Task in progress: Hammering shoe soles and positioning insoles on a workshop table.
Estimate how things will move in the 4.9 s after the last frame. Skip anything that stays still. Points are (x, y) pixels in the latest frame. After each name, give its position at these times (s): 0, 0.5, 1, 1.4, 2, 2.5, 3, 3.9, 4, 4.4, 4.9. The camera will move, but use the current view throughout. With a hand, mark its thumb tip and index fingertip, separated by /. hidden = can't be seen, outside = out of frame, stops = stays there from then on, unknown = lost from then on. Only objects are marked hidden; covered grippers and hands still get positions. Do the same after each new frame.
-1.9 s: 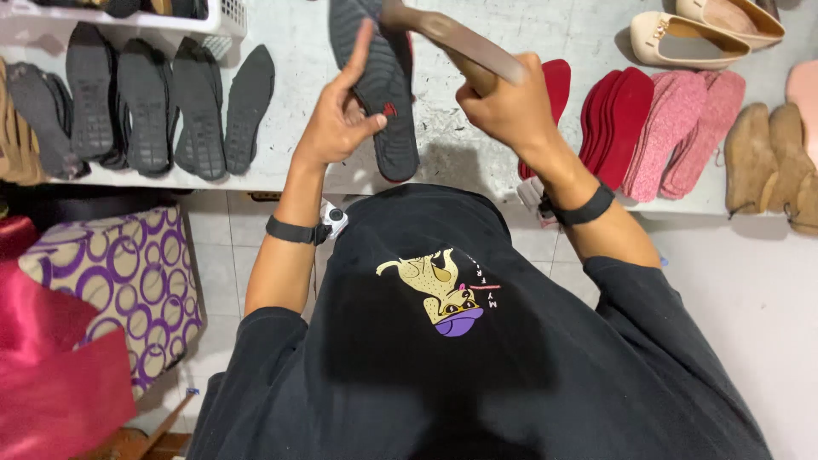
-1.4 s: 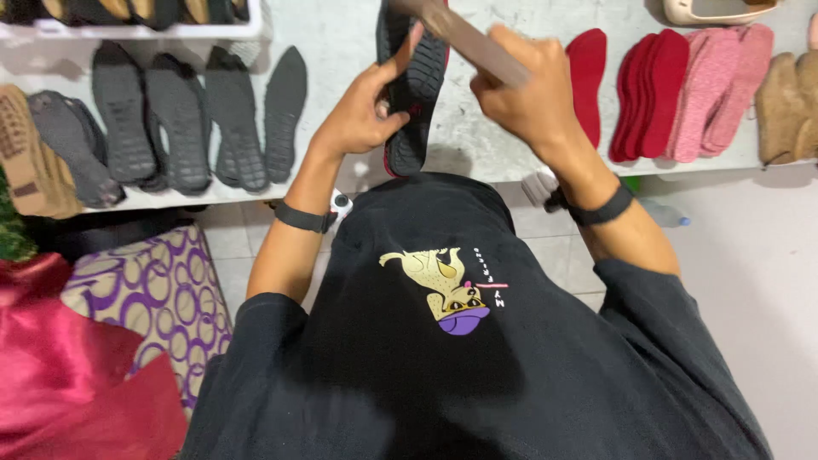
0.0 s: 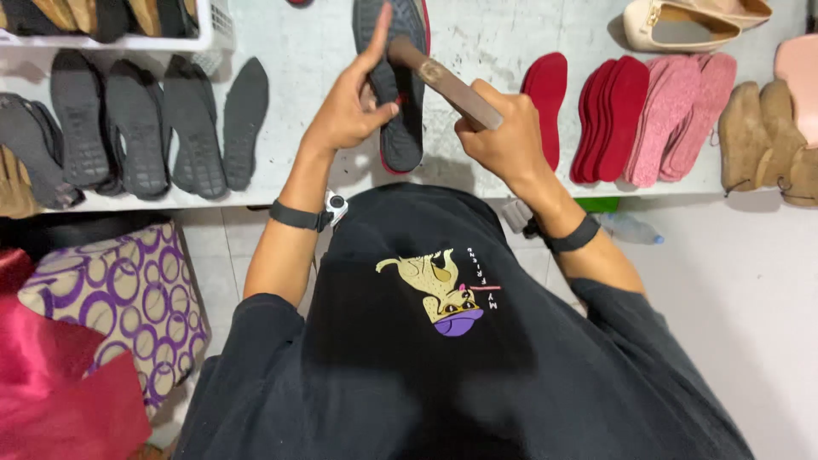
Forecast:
wooden-handled hammer: (454, 93) (473, 112) (443, 145) (428, 152) (428, 162) (437, 155) (448, 96) (429, 31) (428, 24) (456, 49) (424, 83)
black sole with red insole attached: (394, 74) (409, 57) (386, 51) (367, 45) (370, 28) (353, 18) (372, 46) (378, 59) (377, 60) (372, 46) (373, 32)
left hand: (400, 106)/(388, 19) (418, 100)/(403, 2) (391, 84)/outside (379, 85)/outside (374, 69)/outside (363, 59)/outside (373, 92)/outside (374, 98)/(380, 16) (375, 100)/(387, 20) (370, 85)/outside (378, 70)/outside
right hand: (464, 117)/(476, 112) (491, 127)/(503, 125) (459, 151)/(471, 146) (447, 159)/(457, 152) (444, 175)/(450, 162) (453, 169)/(454, 155) (460, 118)/(467, 114) (438, 64)/(433, 30) (441, 59)/(439, 33) (462, 82)/(460, 51) (442, 107)/(450, 99)

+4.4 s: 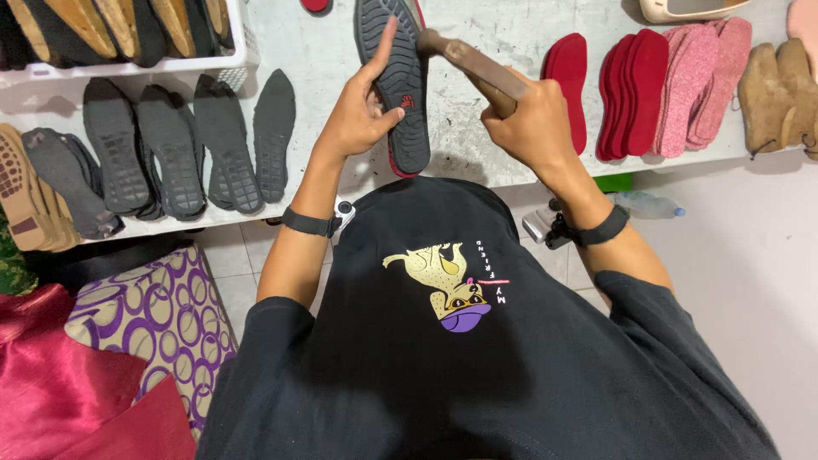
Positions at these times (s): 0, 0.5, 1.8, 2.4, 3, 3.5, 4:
wooden-handled hammer: (483, 74) (449, 108) (471, 111) (469, 114) (478, 123) stops
black sole with red insole attached: (397, 77) (397, 62) (452, 83) (429, 87) (387, 110) (404, 107) (385, 135)
left hand: (396, 113)/(389, 30) (402, 97)/(387, 18) (475, 102)/(425, 53) (442, 98)/(398, 49) (398, 117)/(366, 61) (417, 95)/(372, 66) (379, 130)/(335, 89)
right hand: (491, 105)/(487, 76) (470, 129)/(479, 121) (507, 125)/(517, 109) (492, 135)/(494, 103) (402, 171)/(398, 131) (438, 174)/(436, 153) (448, 190)/(433, 164)

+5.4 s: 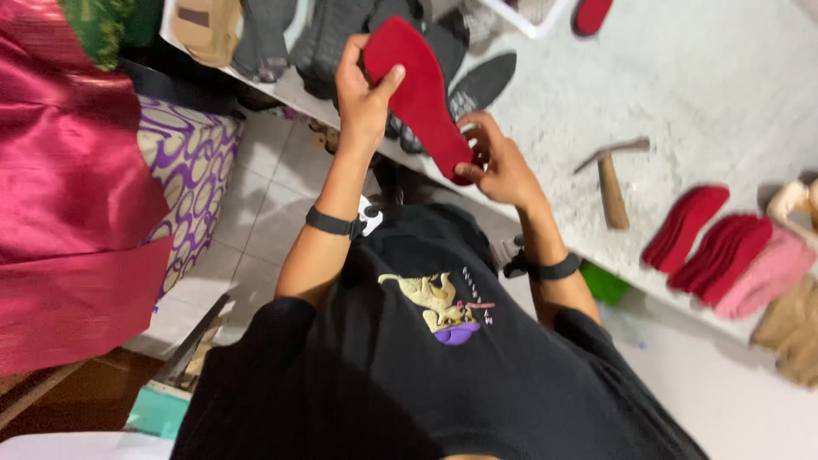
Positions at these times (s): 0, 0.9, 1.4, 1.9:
black sole with red insole attached: (419, 97) (537, 179) (670, 211) (705, 155)
left hand: (403, 66)/(386, 47) (530, 146)/(533, 120) (684, 186)/(698, 161) (729, 124)/(745, 97)
right hand: (456, 170)/(461, 124) (547, 243)/(562, 204) (646, 272)/(666, 238) (665, 211)/(689, 183)

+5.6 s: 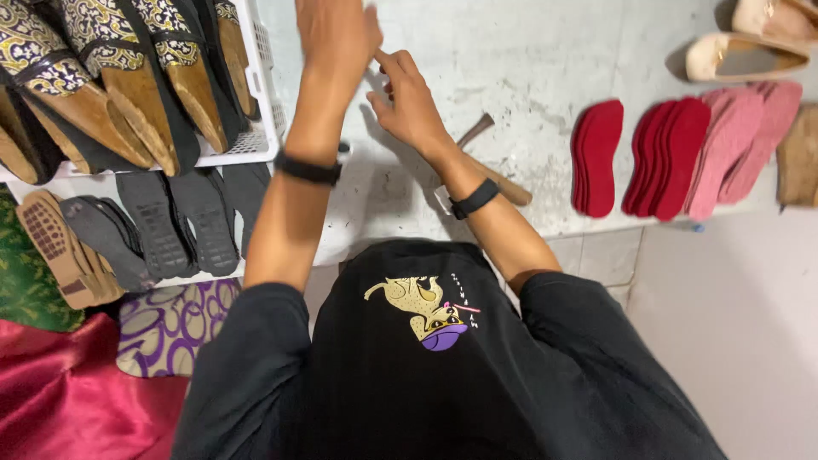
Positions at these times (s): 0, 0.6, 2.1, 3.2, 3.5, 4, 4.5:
red insole with gray underside: (598, 156) (598, 156) (654, 166) (533, 136) (447, 133) (433, 136) (474, 117)
right hand: (370, 96)/(372, 48) (488, 208)/(496, 177) (636, 235)/(652, 196) (549, 203)/(559, 153) (463, 179)/(471, 139) (453, 187)/(450, 167) (510, 156)/(502, 138)

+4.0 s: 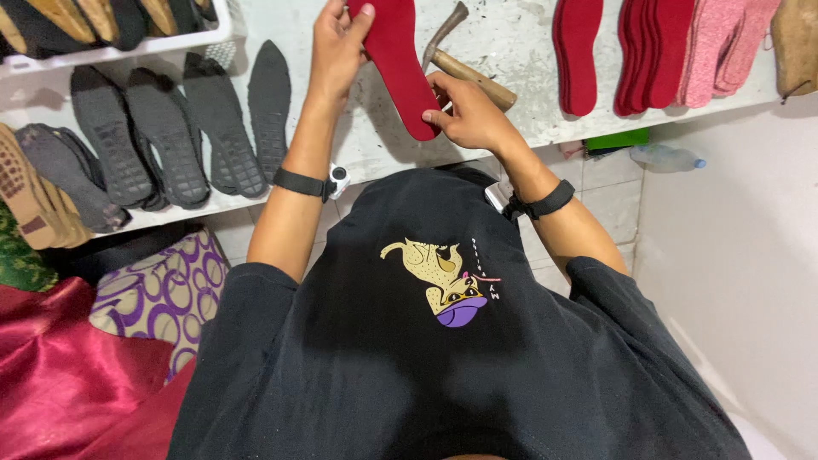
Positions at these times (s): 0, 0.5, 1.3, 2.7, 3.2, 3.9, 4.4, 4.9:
red insole with gray underside: (397, 54) (436, 28) (325, 98) (353, 98) (353, 108) (342, 77) stops
black rubber outsole: (166, 135) (166, 135) (166, 135) (166, 135) (166, 135) (166, 135) (166, 135) (188, 143)
left hand: (371, 9)/outside (449, 10)/outside (287, 97)/(328, 79) (355, 136)/(331, 104) (338, 142)/(324, 115) (181, 198)/(145, 187) (140, 203)/(97, 193) (118, 195)/(90, 189)
right hand: (424, 114)/(419, 90) (488, 71)/(478, 49) (371, 128)/(356, 116) (352, 148)/(353, 118) (349, 151)/(357, 134) (177, 165)/(179, 165) (134, 180)/(126, 170) (134, 178)/(135, 165)

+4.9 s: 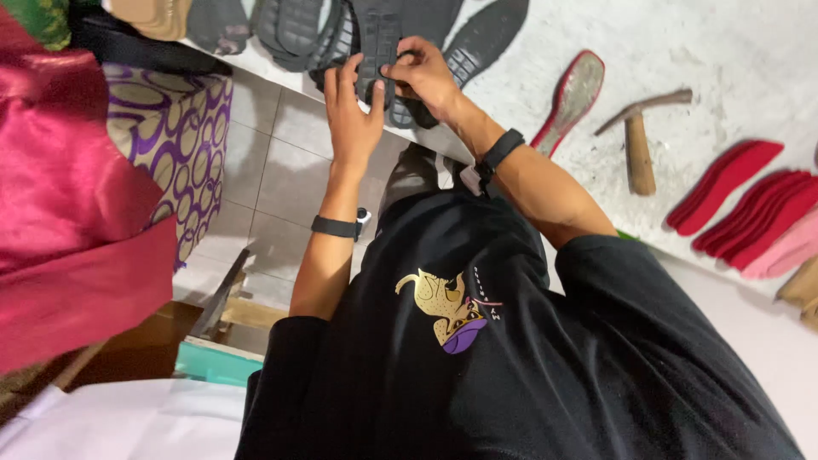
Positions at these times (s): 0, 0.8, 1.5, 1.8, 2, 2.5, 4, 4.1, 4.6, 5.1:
black rubber outsole: (380, 36) (557, 117) (564, 122) (564, 124) (562, 121) (513, 112) (351, 25) stops
black rubber outsole: (432, 26) (432, 26) (432, 26) (432, 26) (432, 26) (432, 26) (432, 26) (405, 48) (451, 47) (550, 110)
left hand: (379, 86)/(361, 59) (580, 143)/(578, 108) (593, 149)/(603, 117) (591, 150)/(599, 117) (589, 149)/(592, 116) (542, 138)/(544, 114) (303, 53)/(285, 33) (316, 56)/(296, 43) (510, 131)/(504, 124) (585, 141)/(588, 118)
right hand: (388, 71)/(397, 58) (592, 180)/(602, 167) (604, 181)/(608, 160) (602, 185)/(607, 161) (597, 188)/(605, 160) (534, 167)/(541, 137) (412, 79)/(404, 78) (412, 77)/(405, 75) (501, 98)/(509, 60) (578, 170)/(589, 147)

